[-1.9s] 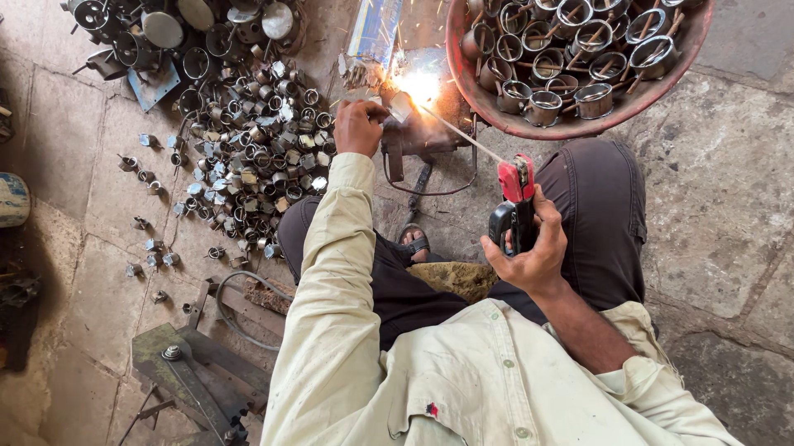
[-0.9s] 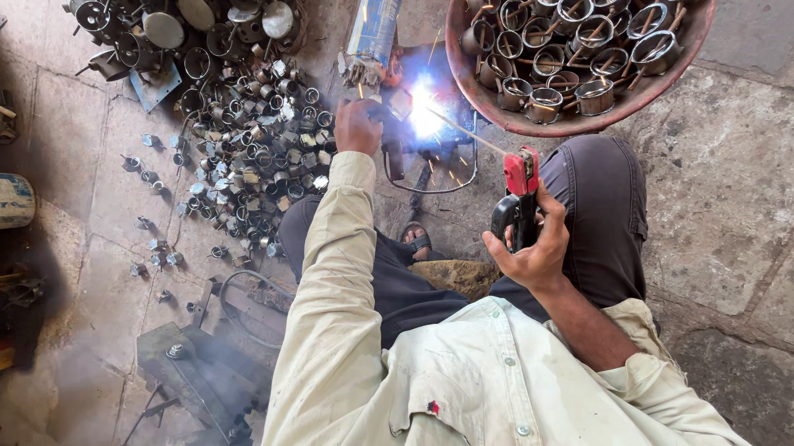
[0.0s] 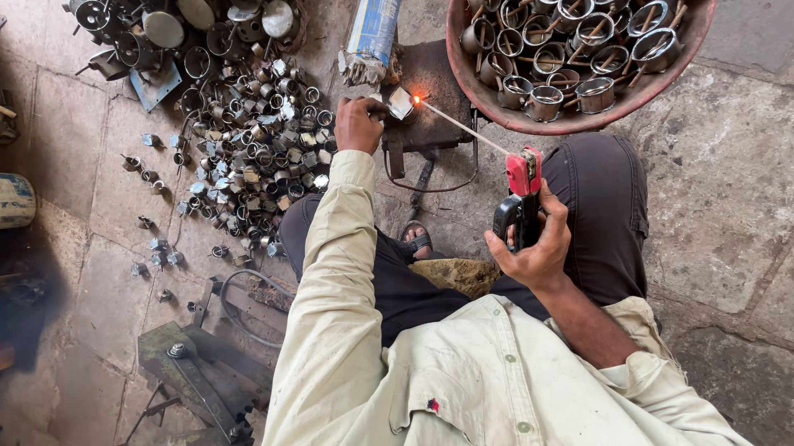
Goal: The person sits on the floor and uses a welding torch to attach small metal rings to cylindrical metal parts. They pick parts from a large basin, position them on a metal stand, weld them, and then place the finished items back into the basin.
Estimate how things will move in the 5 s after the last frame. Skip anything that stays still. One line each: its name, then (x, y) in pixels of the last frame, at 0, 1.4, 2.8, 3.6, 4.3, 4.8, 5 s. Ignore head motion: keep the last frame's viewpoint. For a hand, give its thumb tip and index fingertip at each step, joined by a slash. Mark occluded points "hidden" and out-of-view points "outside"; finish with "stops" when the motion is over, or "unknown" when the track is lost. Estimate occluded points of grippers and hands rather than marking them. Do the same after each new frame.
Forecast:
red and black welding electrode holder with rod: (520, 197) (538, 191) (682, 171) (677, 163) (636, 180) (533, 190) (537, 194)
small capped metal cylinder with pin: hidden hidden hidden (450, 70) (397, 105) (401, 109) (407, 108)
left hand: (377, 116)/(384, 109) (379, 113)/(384, 107) (534, 46)/(563, 3) (441, 74)/(434, 63) (380, 108)/(379, 104) (382, 118)/(384, 109) (362, 111)/(365, 97)
right hand: (491, 231)/(538, 186) (500, 224)/(559, 182) (679, 179)/(699, 149) (668, 175)/(700, 137) (590, 195)/(668, 162) (497, 220)/(554, 174) (499, 221)/(555, 177)

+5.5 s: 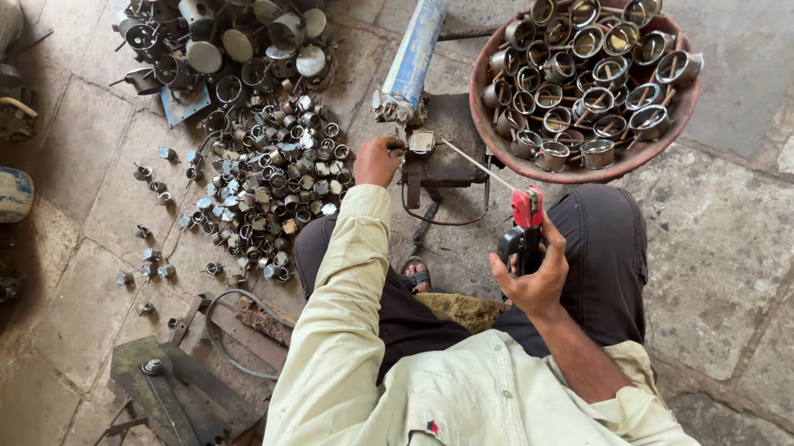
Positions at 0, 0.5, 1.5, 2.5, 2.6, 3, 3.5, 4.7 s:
red and black welding electrode holder with rod: (525, 230) (522, 230) (522, 228) (525, 227) (527, 225) (523, 227) (530, 226) (506, 244)
right hand: (495, 254)/(541, 214) (493, 256)/(537, 216) (493, 253)/(537, 214) (496, 249)/(538, 212) (497, 248)/(541, 210) (494, 250)/(537, 214) (497, 248)/(547, 211) (478, 266)/(506, 233)

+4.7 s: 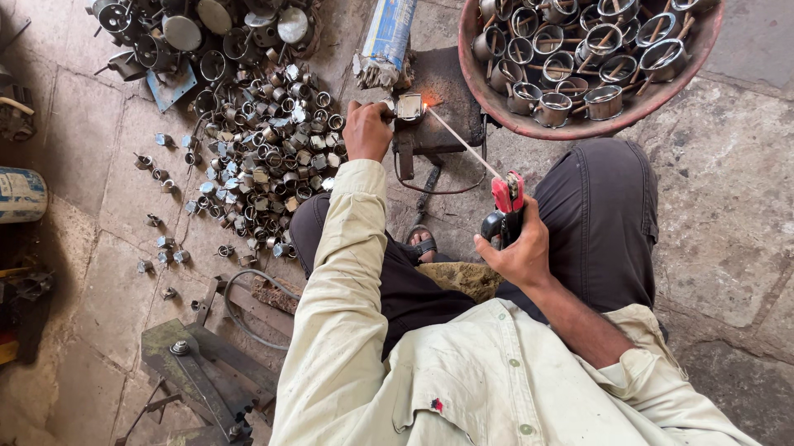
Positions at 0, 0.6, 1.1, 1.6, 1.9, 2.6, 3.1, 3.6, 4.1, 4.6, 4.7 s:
red and black welding electrode holder with rod: (506, 212) (508, 210) (507, 209) (514, 209) (510, 209) (512, 206) (511, 207) (509, 207) (522, 205) (575, 202) (613, 197)
right hand: (477, 237)/(506, 199) (478, 236)/(506, 198) (477, 234)/(505, 199) (482, 234)/(511, 203) (479, 235)/(507, 201) (480, 231)/(508, 201) (480, 232)/(510, 198) (479, 233)/(507, 197) (485, 227)/(519, 201) (533, 216)/(578, 181) (561, 211)/(609, 177)

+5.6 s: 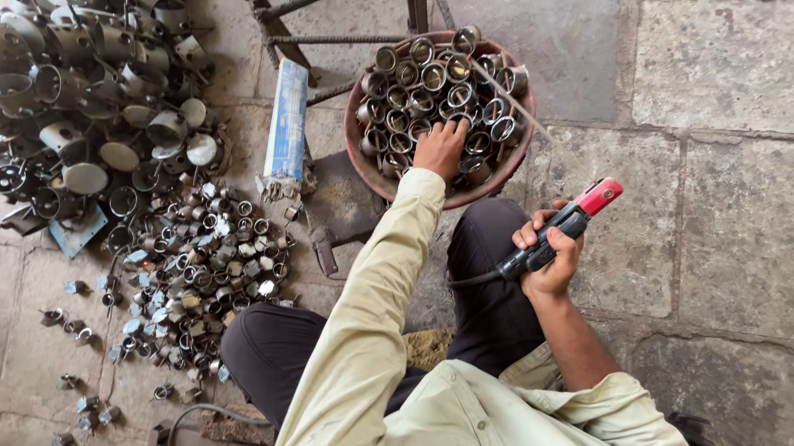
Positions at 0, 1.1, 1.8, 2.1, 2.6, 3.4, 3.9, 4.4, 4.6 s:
red and black welding electrode holder with rod: (561, 229) (496, 227) (423, 244) (419, 242) (420, 245) (412, 248) (411, 248) (413, 248) (418, 244)
left hand: (452, 149)/(463, 120) (313, 207)/(314, 199) stops
right hand: (554, 232)/(559, 202) (479, 236)/(498, 194) (402, 270)/(422, 237) (401, 268)/(419, 239) (402, 267)/(419, 234) (398, 275)/(414, 232) (397, 275)/(412, 233) (397, 273)/(412, 232) (400, 270)/(418, 237)

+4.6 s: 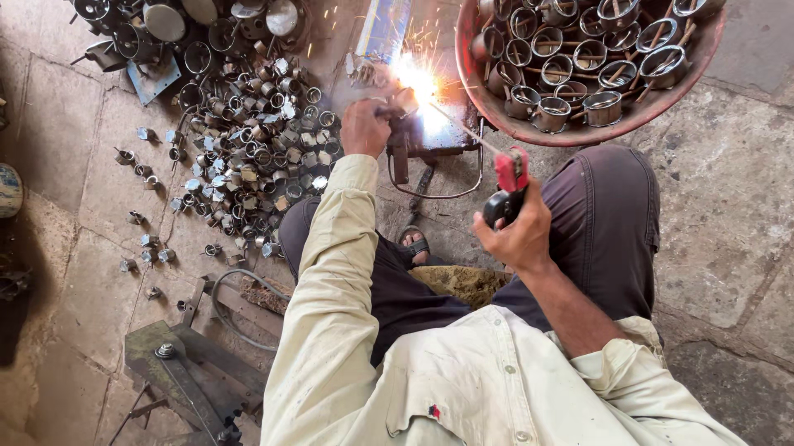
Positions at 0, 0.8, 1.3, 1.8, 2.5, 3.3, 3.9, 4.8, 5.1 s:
red and black welding electrode holder with rod: (507, 190) (513, 184) (512, 185) (510, 183) (509, 183) (509, 183) (519, 184) (642, 194) (660, 181)
small capped metal cylinder with pin: (402, 103) (404, 104) (407, 104) (405, 103) (402, 102) (403, 102) (403, 104) (262, 103) (274, 131)
left hand: (382, 116)/(386, 108) (385, 117)/(388, 110) (385, 118)/(389, 110) (383, 118)/(390, 112) (385, 117)/(391, 114) (384, 116)/(388, 109) (383, 115)/(386, 110) (287, 125)/(251, 104) (486, 133)/(511, 104)
right hand: (479, 213)/(510, 182) (481, 208)/(514, 182) (480, 207)/(513, 182) (480, 207)/(511, 181) (479, 206)/(510, 182) (479, 207)/(511, 182) (484, 200)/(517, 175) (582, 190)/(646, 165) (623, 179)/(681, 153)

